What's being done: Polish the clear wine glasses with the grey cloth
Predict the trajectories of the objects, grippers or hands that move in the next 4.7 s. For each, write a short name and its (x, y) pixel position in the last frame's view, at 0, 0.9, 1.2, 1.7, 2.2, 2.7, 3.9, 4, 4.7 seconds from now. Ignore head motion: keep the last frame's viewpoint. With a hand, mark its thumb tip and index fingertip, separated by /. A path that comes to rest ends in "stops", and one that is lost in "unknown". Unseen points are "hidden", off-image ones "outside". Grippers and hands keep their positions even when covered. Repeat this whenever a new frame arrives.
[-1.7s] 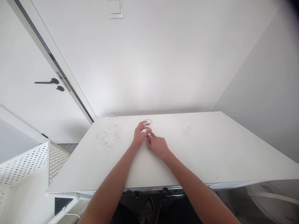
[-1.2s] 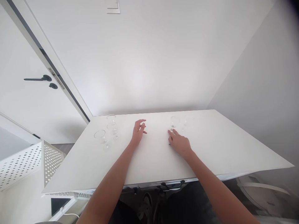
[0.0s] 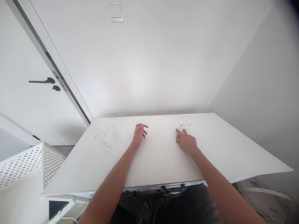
clear wine glass: (114, 132) (114, 132) (114, 132) (132, 121) (144, 124) (140, 122) (139, 122) (138, 122) (144, 124)
grey cloth: hidden (166, 138) (156, 137) (139, 136) (154, 140) (155, 127) (152, 124) (151, 125) (153, 128)
left hand: (143, 125)/(148, 128) (141, 124)/(142, 134) unknown
right hand: (179, 134)/(177, 129) (166, 135)/(166, 135) (122, 136)/(120, 130) (134, 125)/(134, 126) (152, 126)/(151, 127) (159, 124)/(159, 123) (159, 126)/(162, 125) (160, 125)/(162, 127) (157, 123)/(159, 125)

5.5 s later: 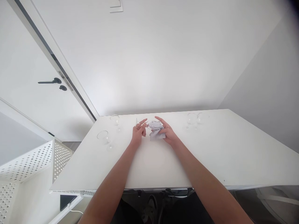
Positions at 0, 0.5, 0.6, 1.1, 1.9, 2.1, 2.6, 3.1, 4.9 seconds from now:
left hand: (146, 124)/(147, 127) (148, 124)/(149, 124) (147, 124)/(148, 126) (146, 123)/(146, 122) (147, 124)/(146, 122) (144, 123)/(145, 123) (147, 125)/(147, 123) (146, 125)/(145, 123) (151, 128)/(151, 134)
right hand: (159, 133)/(155, 117) (156, 133)/(153, 118) (156, 133)/(154, 118) (156, 133)/(155, 116) (156, 132)/(154, 118) (155, 133)/(152, 118) (157, 132)/(156, 118) (157, 134)/(154, 119) (164, 121)/(162, 120)

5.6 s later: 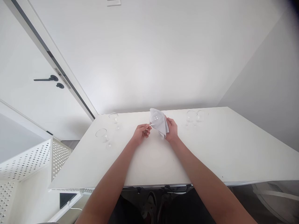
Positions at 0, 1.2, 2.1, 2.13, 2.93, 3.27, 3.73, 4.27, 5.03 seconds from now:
clear wine glass: (155, 122) (156, 122) (156, 127) (156, 127) (156, 125) (157, 125) (159, 127) (149, 128) (149, 127)
grey cloth: (159, 123) (160, 125) (159, 129) (159, 129) (161, 127) (162, 127) (163, 129) (161, 142) (154, 135)
left hand: (150, 125)/(151, 130) (152, 126)/(153, 130) (150, 127)/(151, 130) (150, 126)/(151, 129) (153, 125)/(149, 127) (153, 126)/(149, 130) (152, 127)/(146, 131) (145, 123)/(141, 127) (146, 122)/(143, 126)
right hand: (168, 117)/(160, 115) (161, 121)/(160, 121) (163, 118)/(159, 121) (163, 117)/(159, 121) (165, 117)/(162, 121) (168, 116)/(164, 120) (168, 116)/(164, 121) (154, 129)/(146, 125) (156, 121)/(153, 127)

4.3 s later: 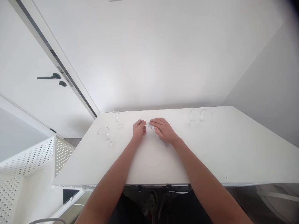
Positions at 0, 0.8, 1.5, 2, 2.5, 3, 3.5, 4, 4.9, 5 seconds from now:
clear wine glass: (151, 127) (151, 126) (161, 117) (166, 113) (149, 119) (145, 119) stops
grey cloth: (164, 141) (156, 133) (158, 126) (155, 129) (151, 135) (149, 135) (154, 133) (151, 133) stops
left hand: (147, 121)/(143, 126) (148, 121)/(145, 125) (155, 124)/(156, 128) (157, 128)/(156, 127) (149, 120)/(149, 117) (149, 121)/(145, 117) (148, 121)/(147, 117) (146, 120)/(147, 116) (144, 119)/(147, 117) (144, 119)/(147, 118)
right hand: (156, 128)/(148, 124) (158, 120)/(155, 125) (168, 116)/(157, 121) (161, 116)/(158, 119) (151, 127)/(149, 126) (148, 131)/(147, 127) (151, 126)/(151, 128) stops

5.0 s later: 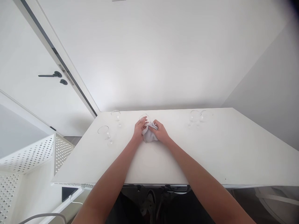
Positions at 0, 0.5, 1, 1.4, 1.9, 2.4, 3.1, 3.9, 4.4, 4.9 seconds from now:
clear wine glass: (144, 121) (145, 120) (143, 119) (142, 119) (137, 119) (146, 120) (143, 119) (140, 119) (147, 120) (201, 129)
grey cloth: (150, 133) (154, 132) (151, 131) (152, 130) (161, 122) (157, 123) (155, 126) (162, 134) (166, 138) (188, 145)
left hand: (144, 118)/(147, 117) (144, 118)/(147, 117) (146, 119)/(149, 118) (145, 119)/(148, 117) (139, 118)/(136, 114) (150, 124)/(144, 115) (148, 122)/(142, 115) (147, 120)/(140, 114) (152, 124)/(145, 113) (146, 120)/(146, 117)
right hand: (149, 125)/(153, 127) (152, 124)/(152, 125) (152, 124)/(153, 126) (151, 124)/(151, 125) (165, 117)/(164, 120) (159, 119)/(157, 118) (159, 119)/(157, 118) (155, 136)/(146, 133) (153, 138)/(148, 132) (203, 156)/(193, 142)

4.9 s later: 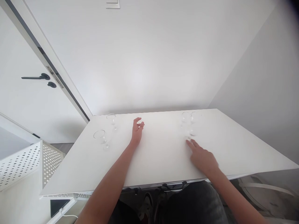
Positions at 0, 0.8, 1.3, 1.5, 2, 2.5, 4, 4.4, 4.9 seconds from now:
clear wine glass: (193, 129) (197, 125) (199, 126) (196, 125) stops
clear wine glass: (112, 120) (112, 120) (112, 120) (112, 120) (112, 120) (112, 120) (112, 120) (112, 120) (132, 119)
grey cloth: (182, 144) (221, 154) (221, 154) (209, 148) (149, 120) (145, 125) (151, 127) (152, 123) (155, 120)
left hand: (143, 123)/(142, 119) (142, 122)/(143, 123) (143, 123)/(144, 125) (147, 125)/(148, 128) (144, 123)/(148, 120) (139, 121)/(142, 120) (120, 125)/(115, 127) (118, 121)/(110, 122) (136, 121)/(132, 116)
right hand: (196, 153)/(187, 141) (201, 147)/(193, 135) (202, 148)/(195, 138) (198, 149)/(192, 145) (156, 117)/(153, 114) (154, 123)/(154, 125) (156, 118)/(155, 120) (158, 118)/(157, 117) (160, 116)/(155, 115)

